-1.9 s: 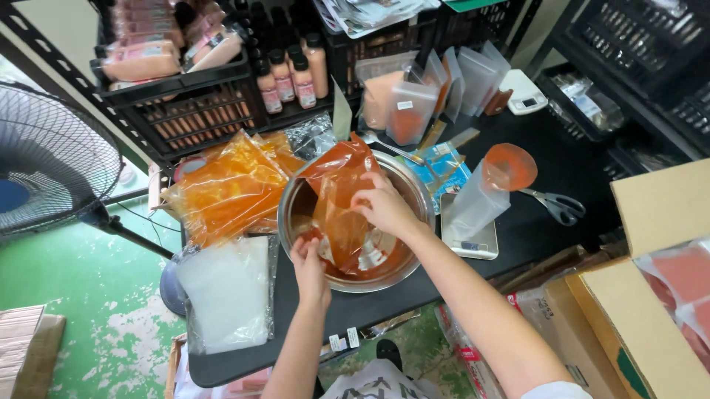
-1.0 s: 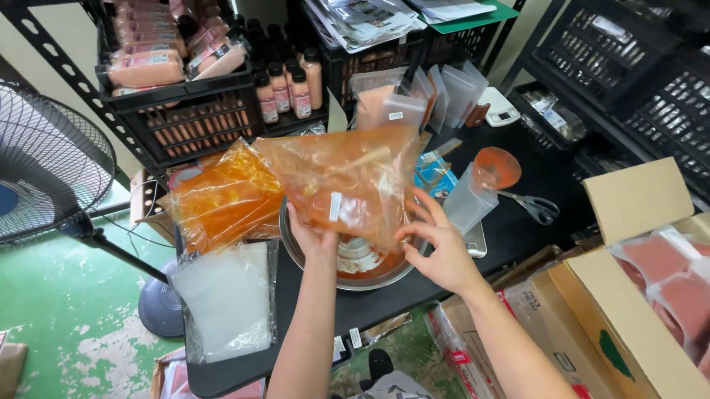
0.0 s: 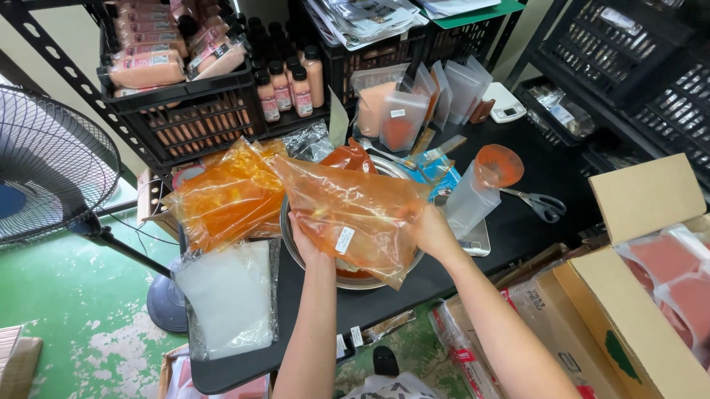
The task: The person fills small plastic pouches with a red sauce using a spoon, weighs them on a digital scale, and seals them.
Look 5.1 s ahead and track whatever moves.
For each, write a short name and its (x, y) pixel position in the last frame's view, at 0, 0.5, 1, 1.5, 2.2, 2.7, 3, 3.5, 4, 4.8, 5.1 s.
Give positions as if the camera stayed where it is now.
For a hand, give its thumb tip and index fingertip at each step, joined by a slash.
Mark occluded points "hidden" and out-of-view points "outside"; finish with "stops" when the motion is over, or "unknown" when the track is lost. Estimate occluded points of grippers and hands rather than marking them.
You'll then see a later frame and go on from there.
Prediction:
orange-stained clear plastic bag with white label: (353, 215) (326, 200) (278, 203) (285, 211) (339, 180) (376, 150) (405, 118) (479, 86) (478, 89) (498, 88) (506, 91)
metal spoon: hidden (384, 221) (408, 205) (401, 228) (364, 248) stops
left hand: (293, 207)/(309, 200) (275, 205)/(293, 191) (232, 229)/(252, 213) (233, 235)/(254, 219) (260, 198)/(280, 193) (299, 160)/(320, 154) (328, 125)/(350, 120) (391, 70)/(397, 84) (407, 64)/(409, 77) (413, 64)/(422, 66) (418, 68)/(423, 77)
right hand: (394, 222)/(396, 217) (400, 220)/(405, 222) (470, 222)/(469, 225) (436, 218)/(437, 214) (397, 153)/(405, 117) (443, 209)/(442, 198) (475, 187)/(524, 133) (511, 134)/(588, 82) (530, 113)/(540, 107) (544, 136)/(558, 135) (549, 142)/(563, 142)

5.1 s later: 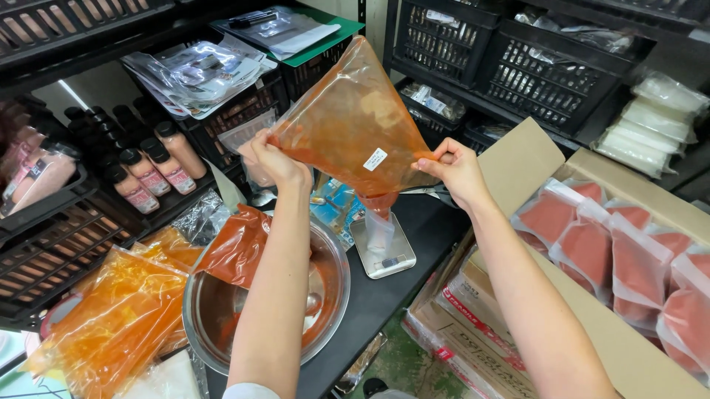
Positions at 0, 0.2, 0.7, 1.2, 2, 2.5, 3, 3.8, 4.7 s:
orange-stained clear plastic bag with white label: (355, 127) (362, 128) (385, 131) (399, 137) (389, 131) (266, 143) (99, 320) (94, 333) (94, 333)
left hand: (263, 130)/(273, 136) (271, 127)/(275, 132) (297, 112)/(299, 110) (295, 110)/(306, 111) (323, 129)/(313, 119) (198, 212)/(199, 208) (86, 366)/(96, 360) (184, 392)/(181, 355) (226, 394)/outside
right hand: (414, 161)/(427, 157) (421, 164)/(435, 162) (440, 177)/(454, 177) (443, 186)/(457, 189) (443, 176)/(461, 175) (446, 178)/(466, 152) (320, 281)/(325, 254) (208, 354)/(208, 323) (274, 321)/(272, 324)

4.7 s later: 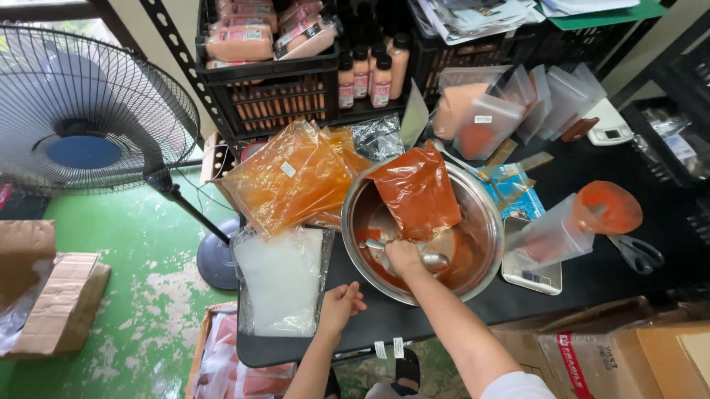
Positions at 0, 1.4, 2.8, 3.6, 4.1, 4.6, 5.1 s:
full plastic bag of red sauce: (417, 192) (434, 219) (421, 265) (428, 264) (432, 269) (430, 264) (414, 273)
metal spoon: (424, 258) (470, 267) (467, 263) (477, 270) (480, 266) (484, 262) (488, 257)
left hand: (356, 282)/(361, 298) (405, 210)/(407, 210) (414, 276)/(415, 272) (431, 244)/(422, 242) (418, 261)/(419, 253) (409, 251)/(400, 245) (488, 263)/(477, 260)
right hand: (398, 251)/(393, 253) (500, 271)/(494, 271) (487, 276)/(486, 269) (493, 282)/(493, 273) (466, 248)/(468, 242) (483, 242)/(481, 235) (550, 265)/(549, 258)

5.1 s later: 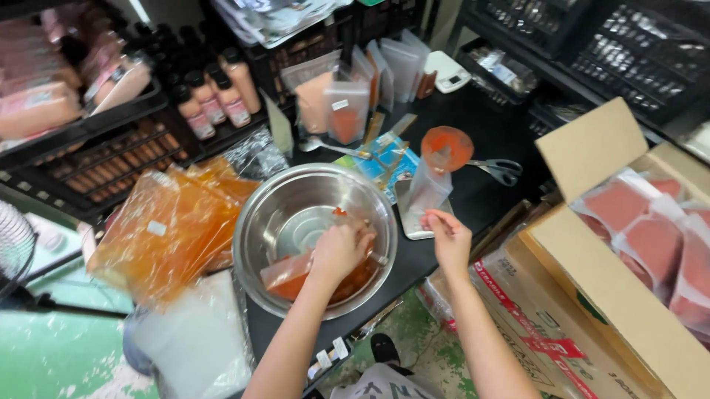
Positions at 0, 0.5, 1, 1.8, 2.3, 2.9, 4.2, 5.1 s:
full plastic bag of red sauce: (316, 277) (335, 261) (344, 249) (304, 271) (330, 273) (331, 271) (329, 268) (320, 273)
grey-handled scissors: (496, 170) (496, 170) (474, 167) (480, 251) (448, 245) (410, 236) (364, 253) (325, 266)
left hand: (375, 238)/(368, 239) (410, 239)/(400, 244) (409, 236)/(402, 242) (364, 234)/(361, 234) (369, 239)/(371, 241) (373, 241)/(373, 241) (330, 256)/(327, 252) (319, 246)/(322, 244)
right hand: (429, 217)/(427, 211) (468, 201)/(477, 182) (472, 199)/(477, 188) (468, 286)/(468, 273) (478, 282)/(470, 249) (425, 260)/(426, 222) (389, 277)/(389, 238) (350, 297)/(351, 252)

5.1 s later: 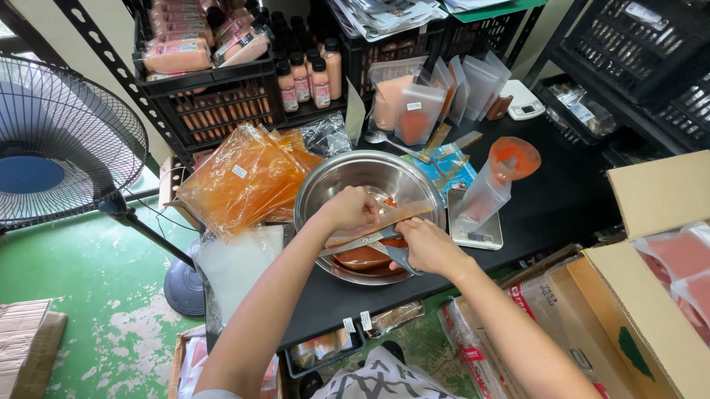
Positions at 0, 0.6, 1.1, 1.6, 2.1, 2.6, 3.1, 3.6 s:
full plastic bag of red sauce: (366, 250) (363, 251) (378, 247) stops
grey-handled scissors: (379, 236) (379, 239) (428, 226) (478, 253) (443, 266) (437, 304) (334, 295) (343, 298)
plastic strip from bag top: (388, 219) (385, 217) (382, 166) (433, 160) (446, 178) stops
left hand: (376, 221)/(378, 220) (374, 215)/(377, 215) (378, 168)/(378, 161) (436, 151)/(422, 152) (408, 173)/(404, 169) (312, 211)/(316, 210) (331, 235)/(335, 231) (352, 231)/(352, 233)
right hand: (392, 274)/(401, 236) (389, 272)/(399, 240) (437, 257)/(446, 242) (471, 280)/(477, 281) (436, 280)/(435, 283) (438, 333)/(440, 331) (352, 316)/(352, 292) (424, 277)/(421, 283)

